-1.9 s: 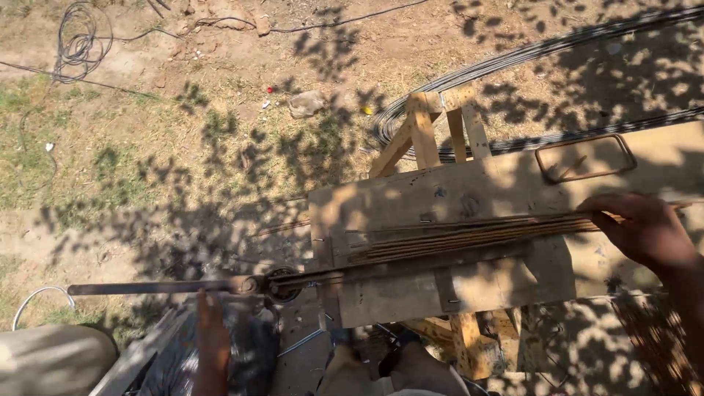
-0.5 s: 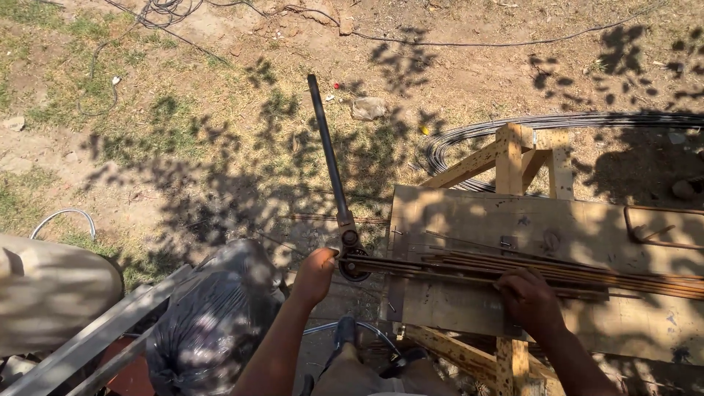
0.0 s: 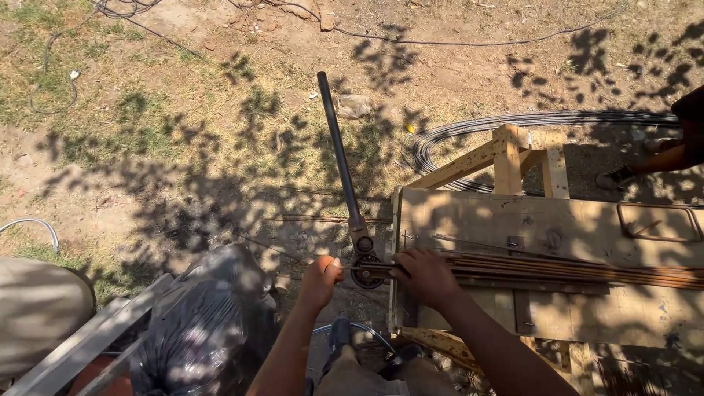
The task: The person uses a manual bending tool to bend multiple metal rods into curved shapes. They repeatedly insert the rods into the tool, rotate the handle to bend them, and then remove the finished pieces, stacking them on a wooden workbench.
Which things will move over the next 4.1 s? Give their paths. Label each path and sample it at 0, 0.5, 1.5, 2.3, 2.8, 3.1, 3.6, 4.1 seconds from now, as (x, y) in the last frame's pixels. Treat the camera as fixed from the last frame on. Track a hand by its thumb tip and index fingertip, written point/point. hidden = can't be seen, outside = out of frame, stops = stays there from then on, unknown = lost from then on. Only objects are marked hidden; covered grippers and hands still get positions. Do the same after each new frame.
rod bender with long metal handle: (342, 171) (342, 171) (327, 169) hidden hidden hidden (238, 289) (412, 176)
thin rusty steel rod: (473, 277) (466, 273) (479, 267) (494, 277) (495, 274) (500, 276) (491, 283) (378, 255)
left hand: (338, 259)/(343, 269) (344, 260)/(347, 271) (338, 166)/(325, 172) unknown
right hand: (397, 271)/(397, 261) (398, 274)/(398, 257) (403, 272)/(402, 262) (394, 270)/(402, 259) (391, 263)/(400, 252) (404, 269)/(408, 254) (460, 281)/(458, 274) (418, 299)/(424, 294)

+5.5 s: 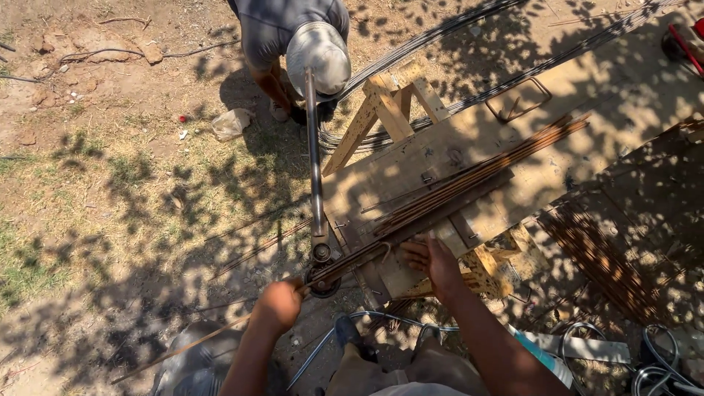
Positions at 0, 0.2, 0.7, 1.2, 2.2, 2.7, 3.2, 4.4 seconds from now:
rod bender with long metal handle: (316, 176) (316, 176) (316, 176) (316, 176) (289, 174) (185, 309) outside (207, 373)
thin rusty steel rod: (264, 312) (271, 308) (282, 298) (277, 300) (300, 289) (287, 305) (335, 313) (365, 286)
left hand: (295, 292)/(302, 298) (307, 287)/(304, 296) (308, 285)/(297, 300) (307, 284)/(300, 295) (307, 194)/(301, 195) (109, 312)/(106, 326) outside (298, 354)/(274, 311)
right hand: (431, 236)/(415, 239) (455, 244)/(438, 248) (446, 253)/(433, 257) (430, 212)/(423, 208) (387, 236)/(390, 225) (391, 241)/(394, 227) (382, 233)/(389, 221) (385, 305)/(381, 288)

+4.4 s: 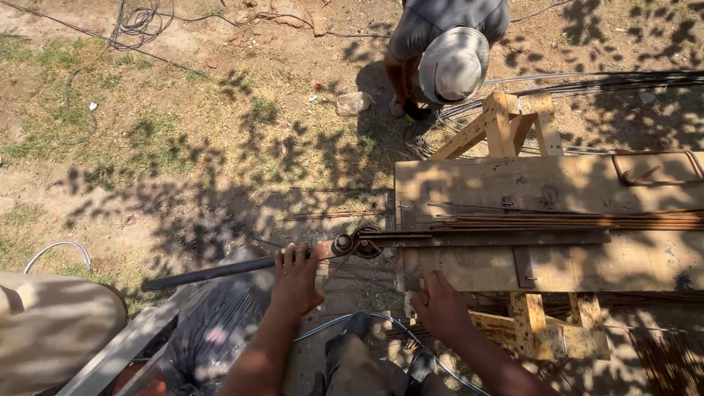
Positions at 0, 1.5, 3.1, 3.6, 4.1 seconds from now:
rod bender with long metal handle: (251, 265) (286, 183) hidden hidden (283, 340)
thin rusty steel rod: (401, 270) (398, 282) (397, 303) (394, 309) (397, 304)
left hand: (320, 295)/(319, 249) (340, 237)/(328, 251) unknown
right hand: (412, 295)/(415, 280) (396, 289)/(379, 302) (397, 305)/(376, 319) (403, 306)/(385, 310) (400, 308)/(383, 311)

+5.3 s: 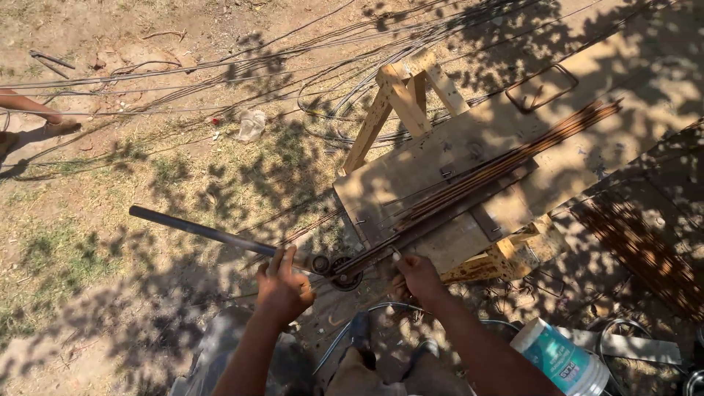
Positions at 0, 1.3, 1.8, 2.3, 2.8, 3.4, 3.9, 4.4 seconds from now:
rod bender with long metal handle: (233, 240) (250, 230) (225, 293) (263, 341) (305, 395) (258, 371) (228, 281) (230, 239)
thin rusty steel rod: (394, 255) (414, 239) (397, 266) (400, 266) (392, 269) (383, 248) (406, 278) (372, 277)
left hand: (313, 296)/(303, 285) (330, 283)/(315, 297) (164, 281)/(137, 294) unknown
right hand: (397, 259)/(392, 266) (417, 239)/(429, 257) (418, 241)/(418, 258) (419, 237)/(416, 245) (414, 264)/(414, 247) (396, 252)/(409, 255) (403, 325)/(418, 281) (357, 301)/(391, 255)

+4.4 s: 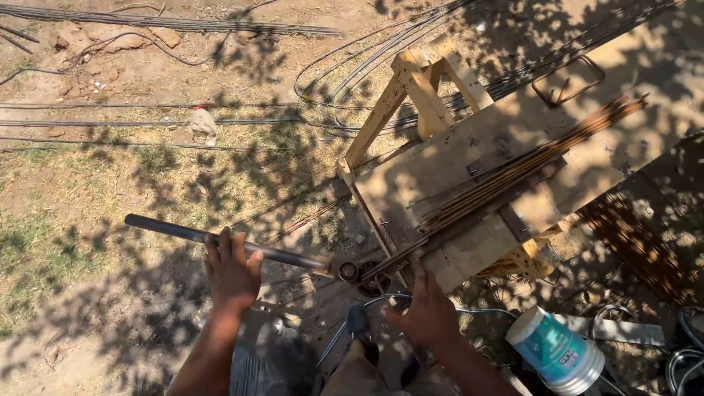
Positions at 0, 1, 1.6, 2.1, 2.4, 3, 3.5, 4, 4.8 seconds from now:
rod bender with long metal handle: (242, 246) (246, 237) (255, 227) (253, 231) (243, 242) (225, 277) stops
thin rusty steel rod: (398, 284) (386, 312) (387, 316) stops
left hand: (257, 254)/(245, 236) (255, 246)/(243, 227) (264, 236)/(252, 220) (262, 239)/(249, 223) (250, 252)/(240, 234) (164, 261)/(148, 249) (165, 265)/(148, 262) stops
right hand: (384, 311)/(417, 261) (378, 312)/(407, 275) (379, 318)/(403, 288) stops

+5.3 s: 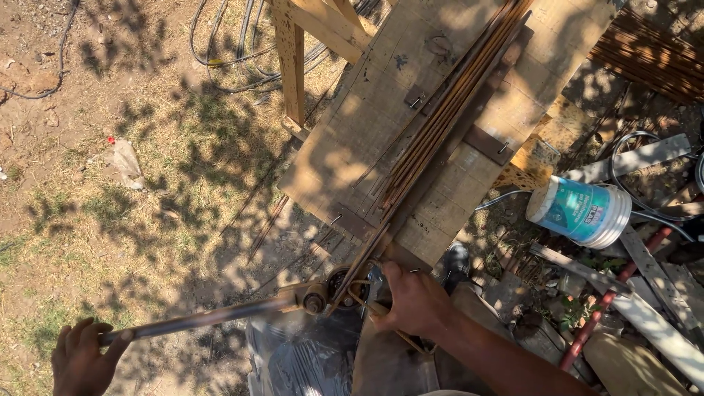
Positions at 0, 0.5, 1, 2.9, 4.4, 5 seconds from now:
rod bender with long metal handle: (209, 318) (196, 295) (207, 333) (280, 332) (217, 319) (220, 356)
thin rusty steel rod: (385, 316) (385, 313) (387, 314) (370, 308) hidden hidden
thin rusty steel rod: hidden hidden hidden hidden (509, 33) (457, 143)
left hand: (127, 330)/(109, 327) (276, 322)/(249, 304) (253, 338)/(230, 316) outside (325, 342)/(318, 333) (322, 348)/(280, 322)
right hand: (375, 321)/(387, 273) (374, 320)/(391, 274) (375, 320)/(391, 273) (367, 339)/(392, 271) (508, 30)/(503, 36) (506, 99)/(488, 106)

